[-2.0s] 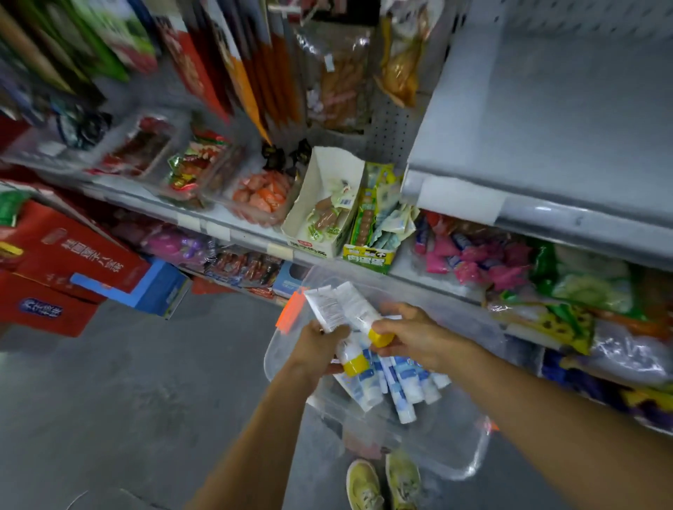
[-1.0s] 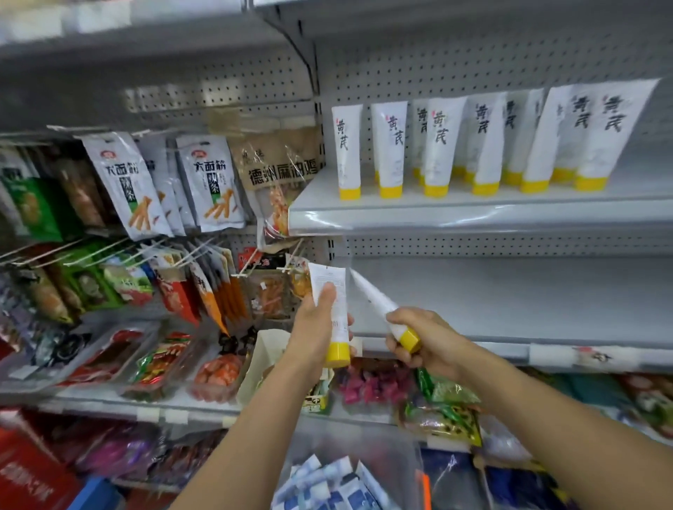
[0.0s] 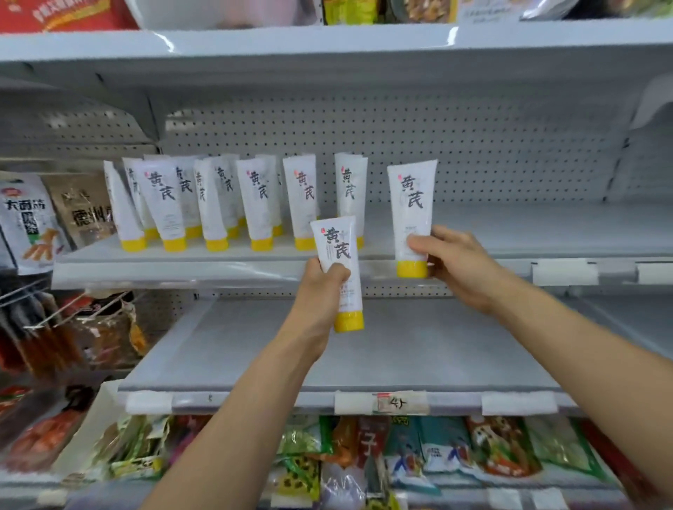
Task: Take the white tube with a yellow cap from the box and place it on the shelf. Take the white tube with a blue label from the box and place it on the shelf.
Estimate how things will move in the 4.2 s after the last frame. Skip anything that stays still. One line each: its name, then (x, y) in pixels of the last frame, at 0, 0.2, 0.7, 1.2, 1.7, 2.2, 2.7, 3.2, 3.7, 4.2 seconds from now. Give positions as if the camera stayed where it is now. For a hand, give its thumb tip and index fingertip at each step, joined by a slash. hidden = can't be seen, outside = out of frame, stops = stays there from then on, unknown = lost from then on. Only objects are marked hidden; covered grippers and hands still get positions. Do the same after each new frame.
white tube with yellow cap: (412, 218) (419, 191) (390, 198) (384, 197) (384, 197) (384, 197) (384, 197) (384, 197) hidden hidden
white tube with yellow cap: (340, 273) (350, 259) (349, 243) (351, 238) (374, 213) (400, 203) stops
left hand: (342, 272)/(346, 260) (357, 259)/(350, 241) (356, 245)/(346, 227) (358, 236)/(350, 221) (370, 219)/(358, 200) (354, 251)/(354, 240) (356, 268)/(353, 260) (271, 388)/(268, 376) outside outside
right hand: (404, 243)/(400, 240) (407, 216)/(407, 201) (385, 223)/(388, 207) (387, 204)/(388, 205) (374, 247)/(372, 231) (385, 230)/(394, 208) (416, 240)/(424, 221) (302, 384)/(297, 371) outside outside

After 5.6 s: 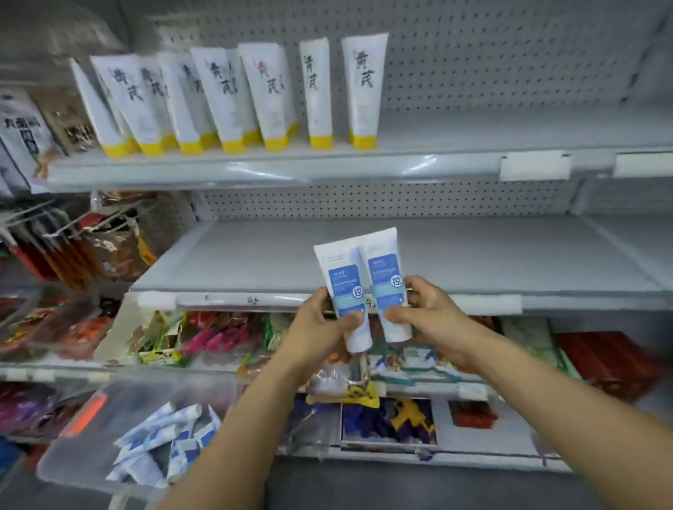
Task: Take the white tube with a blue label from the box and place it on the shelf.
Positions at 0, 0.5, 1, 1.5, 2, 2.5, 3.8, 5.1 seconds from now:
white tube with blue label: (386, 284) (474, 109) (472, 82) (441, 79) stops
white tube with blue label: (345, 294) (416, 138) (420, 101) (427, 92) (440, 79) (474, 57) (518, 57) (518, 57)
left hand: (361, 315)/(354, 292) (434, 160)/(419, 143) (437, 119)/(425, 110) (441, 106)/(426, 102) (454, 95)/(439, 86) (478, 76)/(461, 77) (468, 104)/(456, 88) (166, 437)/(163, 451)
right hand: (384, 314)/(386, 289) (456, 150)/(460, 132) (453, 116)/(463, 92) (428, 111)/(432, 93) (455, 94)/(455, 87) (462, 109)/(463, 92) (497, 110)/(494, 88) (194, 420)/(196, 422)

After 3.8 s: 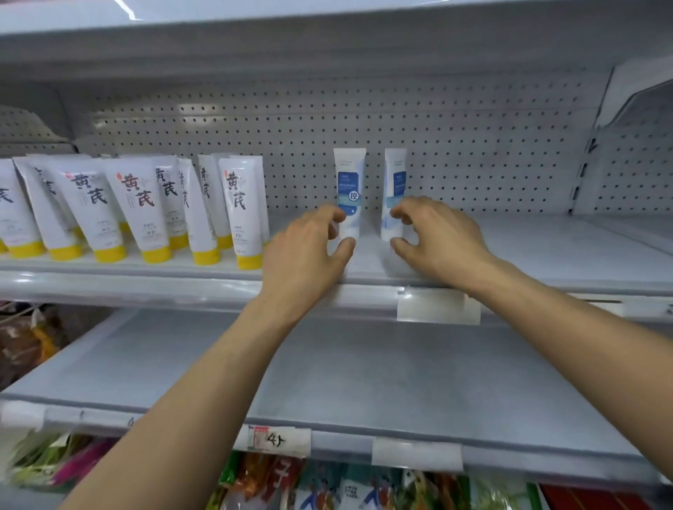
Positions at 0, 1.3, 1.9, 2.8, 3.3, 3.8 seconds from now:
white tube with blue label: hidden outside outside outside (242, 440) (391, 234)
white tube with blue label: hidden outside outside outside (175, 432) (326, 244)
left hand: (351, 231)/(343, 211) outside outside outside (224, 437)/(219, 407) (356, 259)/(358, 248)
right hand: (394, 235)/(394, 210) outside outside outside (235, 469)/(229, 448) (382, 264)/(382, 237)

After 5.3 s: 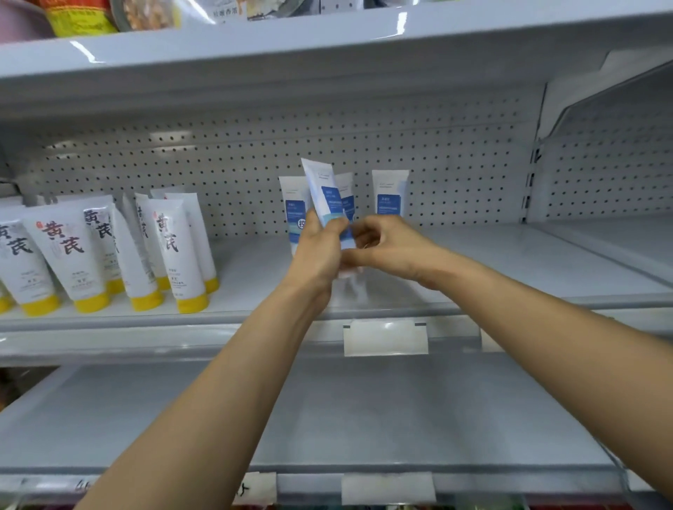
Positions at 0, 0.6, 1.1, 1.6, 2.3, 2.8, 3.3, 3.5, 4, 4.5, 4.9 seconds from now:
white tube with blue label: (330, 210) (435, 211) (442, 213) stops
left hand: (339, 221)/(339, 204) (359, 241)/(332, 225) (358, 248)/(335, 227) (362, 259)/(337, 242) (230, 361)/(223, 334) outside outside outside outside outside outside
right hand: (332, 259)/(341, 245) (422, 247)/(432, 224) (430, 247)/(440, 224) (441, 246)/(456, 229) (289, 336)/(283, 305) outside outside outside outside outside outside

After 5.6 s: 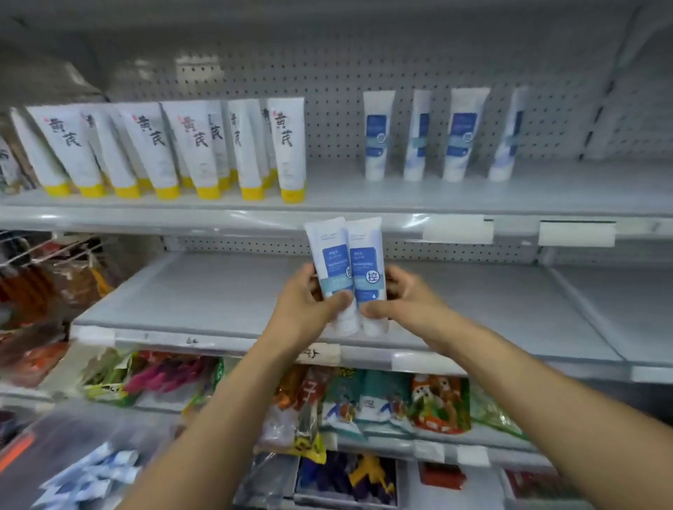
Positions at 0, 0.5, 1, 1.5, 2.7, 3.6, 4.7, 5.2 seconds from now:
white tube with blue label: (368, 276) (528, 154) (563, 135) (553, 136) (556, 132) stops
white tube with blue label: (334, 274) (473, 169) (471, 135) (469, 137) (387, 139) (373, 138) stops
left hand: (350, 294)/(343, 269) (495, 187)/(484, 163) (488, 148)/(478, 130) (487, 148)/(473, 131) (367, 178)/(359, 167) (337, 194)/(342, 177) (56, 461)/(50, 465) (89, 504)/outside
right hand: (359, 311)/(361, 277) (521, 196)/(519, 164) (541, 166)/(554, 144) (535, 163)/(548, 143) (370, 171)/(384, 146) (389, 186)/(388, 162) (99, 443)/(105, 437) (118, 478)/(131, 457)

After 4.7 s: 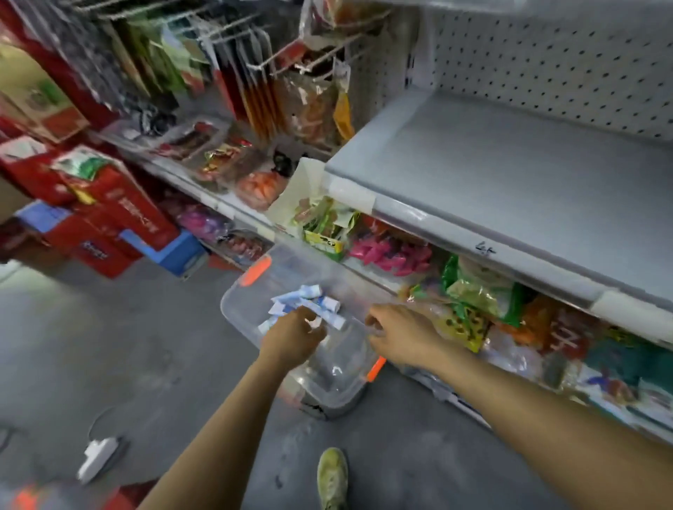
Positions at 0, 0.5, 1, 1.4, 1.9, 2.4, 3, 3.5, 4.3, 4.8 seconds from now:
white tube with blue label: (324, 314) (324, 314) (317, 317) (338, 308) (587, 388) hidden hidden hidden hidden hidden
white tube with blue label: hidden (287, 328) (298, 340) (316, 328) (525, 412) hidden hidden hidden hidden hidden
left hand: (325, 328)/(314, 324) (307, 334)/(282, 336) (307, 333)/(294, 344) (332, 303)/(329, 323) (584, 399)/(558, 389) unknown
right hand: (371, 334)/(369, 324) (331, 326)/(338, 310) (315, 332)/(330, 330) (330, 322)/(356, 316) (602, 435)/(596, 382) unknown

